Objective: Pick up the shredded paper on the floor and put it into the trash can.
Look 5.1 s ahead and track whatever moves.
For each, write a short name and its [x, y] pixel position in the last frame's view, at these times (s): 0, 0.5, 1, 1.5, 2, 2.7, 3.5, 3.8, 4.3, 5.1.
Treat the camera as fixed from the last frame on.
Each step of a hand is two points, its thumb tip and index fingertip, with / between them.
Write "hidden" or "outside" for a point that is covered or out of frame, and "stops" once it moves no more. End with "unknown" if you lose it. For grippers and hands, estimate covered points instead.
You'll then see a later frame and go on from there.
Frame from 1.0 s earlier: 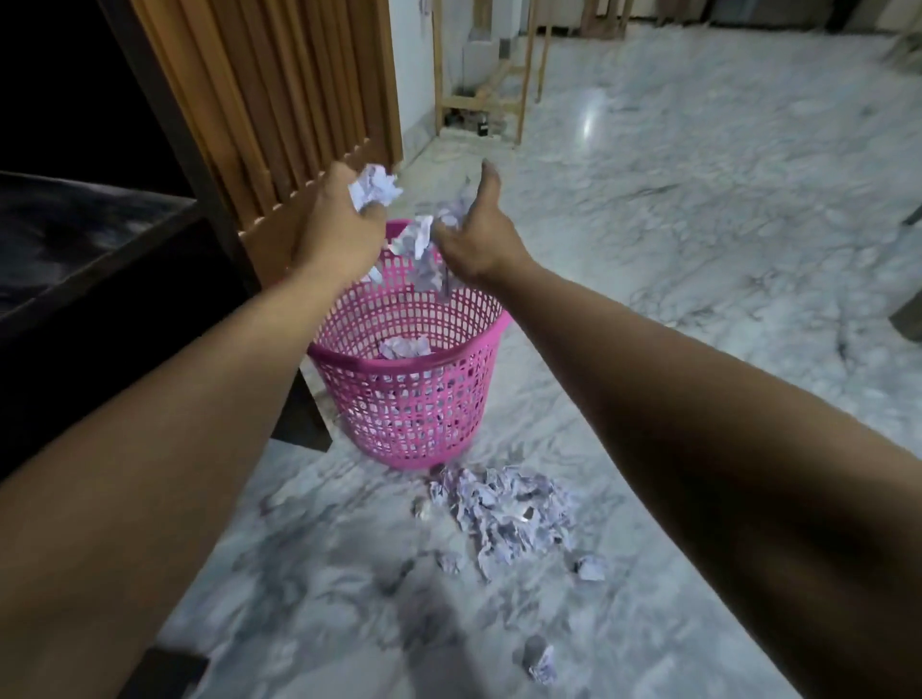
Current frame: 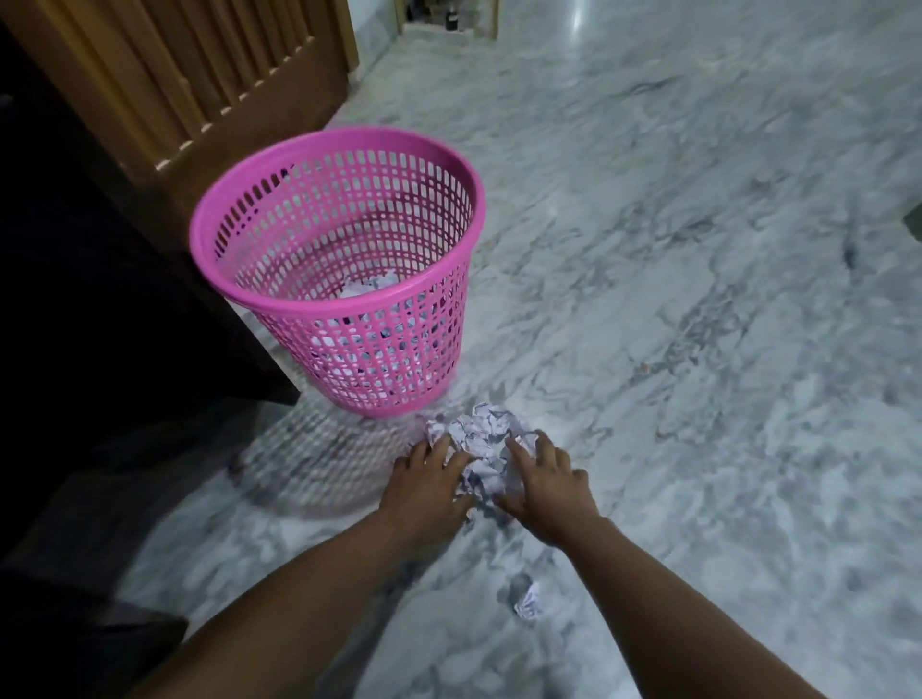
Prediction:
pile of crumpled white paper scraps: [483, 450] [494, 498] [490, 508] [492, 548] [492, 548] [482, 553] [459, 310] [316, 161] hidden hidden
left hand: [472, 499]/[466, 452] [476, 522]/[474, 492] [486, 531]/[447, 500] [388, 292]/[373, 323] [353, 197]/[330, 156] [449, 580]/[453, 550] [428, 324]/[435, 302] [317, 174]/[291, 111] [450, 492]/[458, 435] [464, 465]/[470, 449]
right hand: [497, 494]/[514, 435] [526, 500]/[519, 483] [533, 482]/[545, 493] [517, 267]/[495, 278] [403, 178]/[415, 121] [467, 592]/[483, 526] [501, 302]/[511, 313] [332, 173]/[348, 133] [510, 557]/[527, 524] [457, 508]/[485, 449]

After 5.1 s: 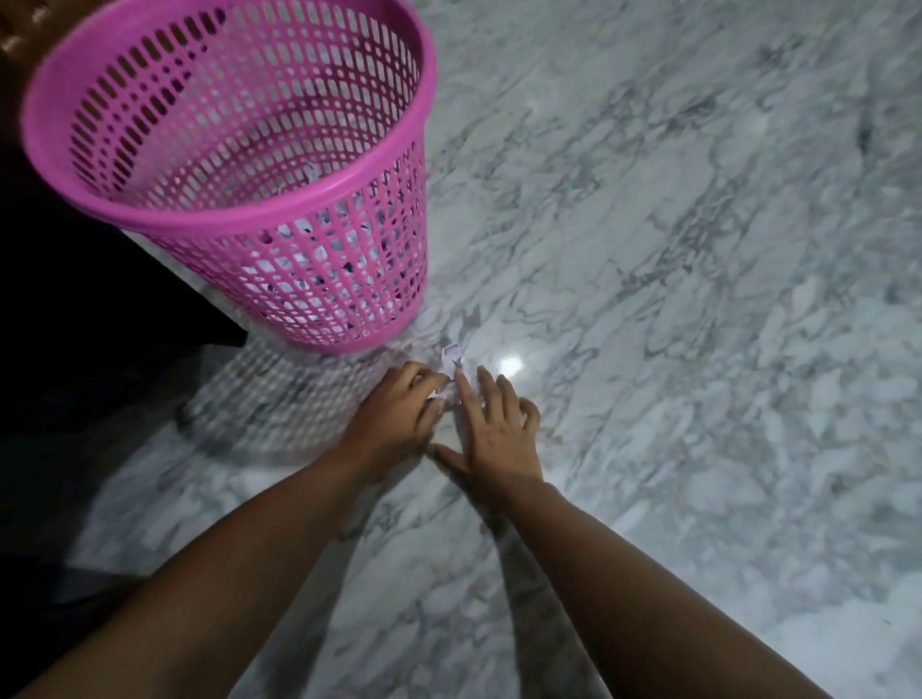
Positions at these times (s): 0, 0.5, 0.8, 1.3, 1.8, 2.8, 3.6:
clump of crumpled white paper: [444, 378] [439, 379] [440, 384] [404, 373] [420, 397] hidden hidden
left hand: [439, 400]/[444, 382] [415, 388]/[416, 384] [447, 411]/[431, 384] [377, 364]/[380, 355] [441, 423]/[410, 394] [430, 407]/[431, 384] outside
right hand: [433, 445]/[462, 381] [474, 415]/[488, 423] [471, 385]/[486, 379] [498, 362]/[493, 351] [430, 364]/[450, 348] [486, 416]/[501, 438] outside

